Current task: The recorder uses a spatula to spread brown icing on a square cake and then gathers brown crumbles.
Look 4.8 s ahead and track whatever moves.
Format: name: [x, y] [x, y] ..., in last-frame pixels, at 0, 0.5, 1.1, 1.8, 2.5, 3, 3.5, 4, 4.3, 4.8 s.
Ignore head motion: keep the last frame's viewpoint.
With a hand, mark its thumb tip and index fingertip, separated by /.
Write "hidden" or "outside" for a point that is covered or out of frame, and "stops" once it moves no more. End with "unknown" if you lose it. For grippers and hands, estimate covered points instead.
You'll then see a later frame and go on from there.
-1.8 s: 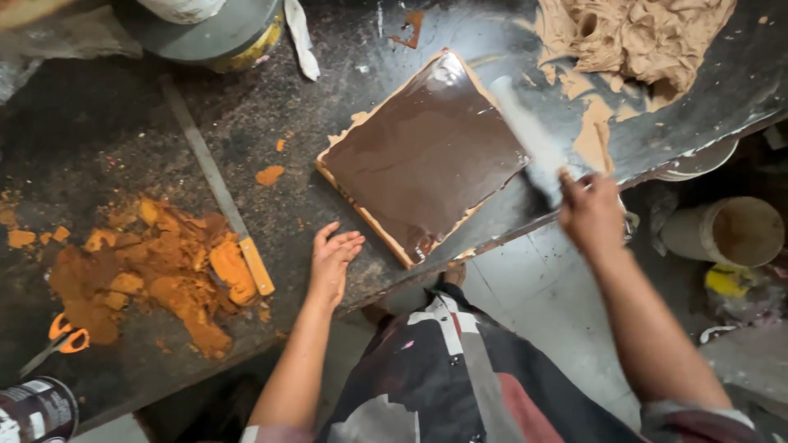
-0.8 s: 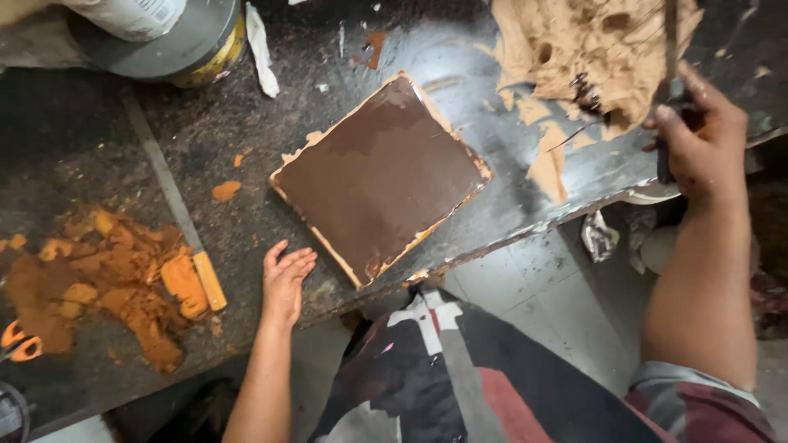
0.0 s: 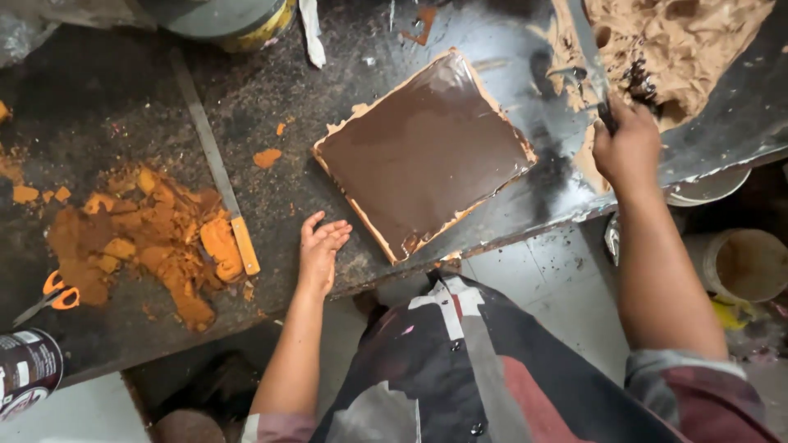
icing spatula with black handle: [592, 64] [575, 96] [535, 164] [546, 189] [401, 191] [390, 196] [513, 124] [570, 60] [623, 46] [644, 45]
left hand: [338, 236]/[322, 214] [333, 240]/[321, 213] [324, 233]/[316, 210] [321, 232]/[313, 210] [326, 230]/[318, 208] [324, 231]/[317, 208] [325, 237]/[316, 214] [325, 243]/[312, 216] [324, 239]/[312, 210] [329, 229]/[315, 207]
right hand: [596, 127]/[605, 102] [583, 145]/[588, 116] [535, 218]/[538, 194] [558, 248]/[538, 229] [431, 251]/[425, 222] [416, 246]/[412, 220] [535, 183]/[531, 156] [584, 120]/[587, 92] [621, 94]/[620, 77] [628, 96]/[630, 96]

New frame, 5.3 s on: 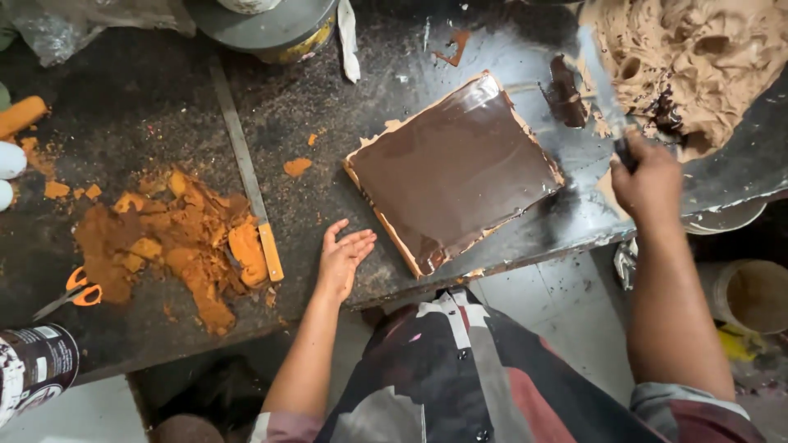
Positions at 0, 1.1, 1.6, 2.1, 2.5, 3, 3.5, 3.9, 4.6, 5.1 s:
icing spatula with black handle: [606, 96] [587, 163] [550, 103] [516, 152] [562, 255] [556, 249] [527, 183] [598, 226] [421, 157] [380, 187]
square chocolate-glazed cake: [453, 172] [449, 173] [430, 175] [440, 167] stops
left hand: [356, 248]/[346, 221] [333, 144]/[326, 126] [401, 290]/[350, 247] [398, 274]/[360, 226] [391, 270]/[355, 221] [386, 268]/[346, 224] [395, 273]/[354, 229] [394, 269]/[356, 223] [349, 287]/[317, 247] [307, 292]/[280, 253]
right hand: [618, 160]/[628, 142] [540, 209]/[553, 190] [532, 121]/[540, 101] [516, 182]/[526, 164] [582, 312]/[583, 274] [570, 293]/[571, 257] [545, 218]/[537, 192] [622, 288]/[620, 252] [455, 228]/[443, 193] [406, 233]/[404, 223]

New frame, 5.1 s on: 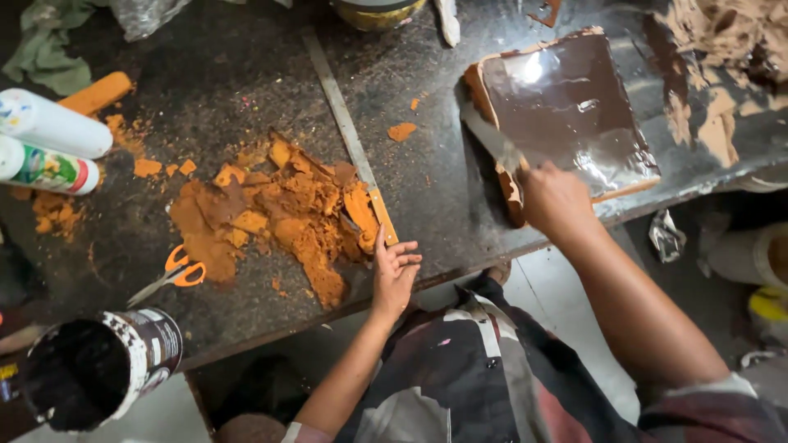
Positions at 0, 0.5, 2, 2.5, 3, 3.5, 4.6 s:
icing spatula with black handle: [502, 150] [525, 273] [644, 80] [642, 54] [634, 73] [666, 185] [690, 195]
square chocolate-glazed cake: [561, 121] [561, 121] [547, 125] [528, 131] [531, 126] [541, 134] [541, 134]
left hand: [415, 266]/[383, 229] [416, 259]/[392, 217] [465, 227]/[462, 214] [404, 155]/[408, 150] [431, 197]/[439, 200] [433, 191]/[440, 190] [447, 248]/[449, 248]
right hand: [534, 194]/[528, 185] [558, 317]/[545, 283] [635, 135]/[631, 121] [647, 107]/[634, 96] [648, 112]/[642, 81] [690, 239]/[680, 201] [719, 224]/[708, 218]

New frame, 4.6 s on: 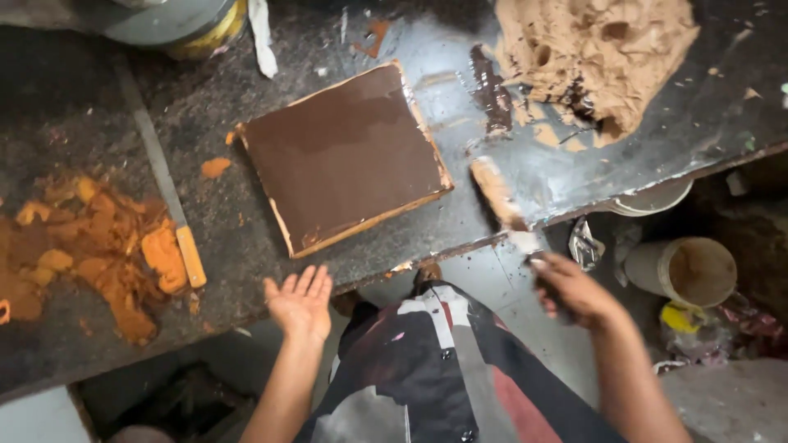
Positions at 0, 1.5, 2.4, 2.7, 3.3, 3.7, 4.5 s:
pile of brown cake scraps and crumbs: [84, 252] [81, 270] [46, 272] [59, 266] [41, 257] outside outside
left hand: [264, 277]/[290, 272] [73, 266]/[22, 272] [89, 266]/[102, 256] [90, 261]/[109, 255] [98, 238]/[115, 227] [34, 248]/[65, 219] [32, 246]/[52, 211]
right hand: [536, 261]/[535, 252] [211, 282]/[216, 243] [114, 259]/[130, 222] [143, 266]/[143, 250] [69, 247]/[69, 218] [13, 271]/outside [29, 264]/[11, 231]

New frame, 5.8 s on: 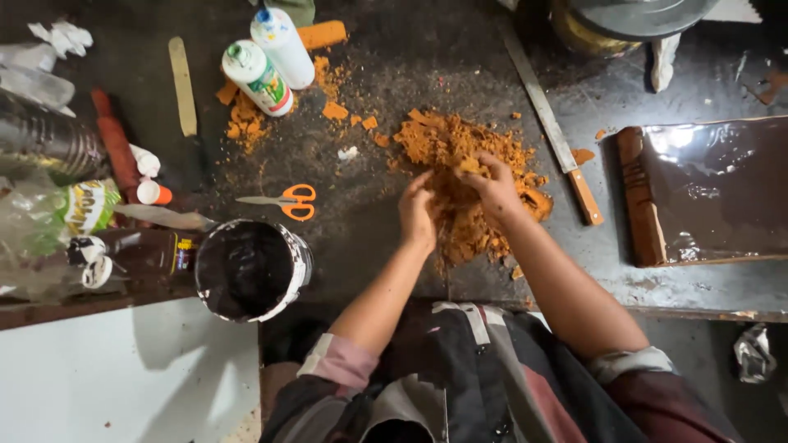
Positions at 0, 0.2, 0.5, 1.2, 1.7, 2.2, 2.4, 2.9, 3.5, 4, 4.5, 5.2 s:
left hand: [431, 191]/[433, 172] [433, 160]/[451, 150] [446, 163]/[469, 152] [467, 166]/[489, 162] [459, 159]/[478, 141] [456, 147]/[483, 134] [466, 149]/[490, 134] [467, 148]/[492, 137] [459, 151]/[485, 140] [457, 161]/[477, 153] [440, 157]/[450, 149] [449, 165]/[478, 155]
right hand: [463, 177]/[460, 155] [447, 172]/[445, 157] [451, 185]/[452, 152] [469, 171]/[480, 135] [461, 182]/[463, 145] [461, 182]/[457, 144] [467, 179]/[471, 140] [472, 172]/[472, 135] [462, 184]/[462, 146] [462, 181]/[467, 150] [466, 159]/[459, 160] [455, 187]/[456, 153]

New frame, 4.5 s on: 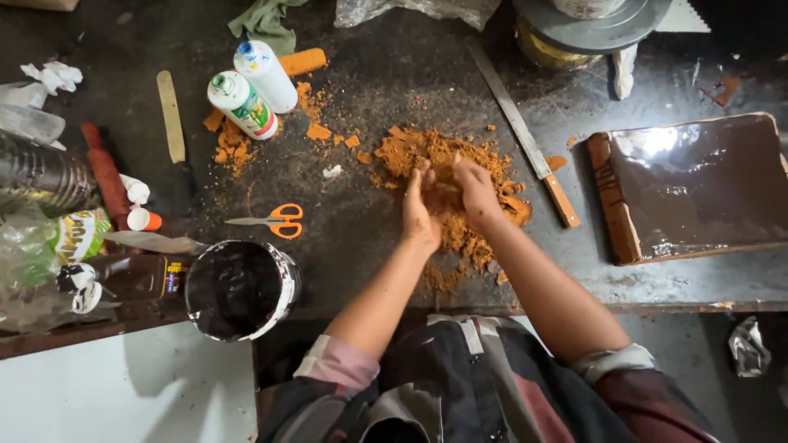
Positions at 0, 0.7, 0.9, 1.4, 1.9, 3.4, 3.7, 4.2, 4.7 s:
left hand: [421, 172]/[431, 163] [430, 178]/[458, 168] [437, 185]/[458, 177] [441, 173]/[468, 171] [438, 176]/[453, 153] [442, 175]/[474, 171] [446, 169]/[464, 163] [435, 172]/[460, 157] [437, 161]/[461, 152]
right hand: [447, 172]/[441, 173] [436, 199]/[435, 167] [447, 191]/[444, 159] [444, 187]/[445, 152] [441, 200]/[436, 167] [455, 174]/[454, 145] [449, 183]/[443, 153] [443, 190]/[436, 157] [446, 183]/[445, 149]

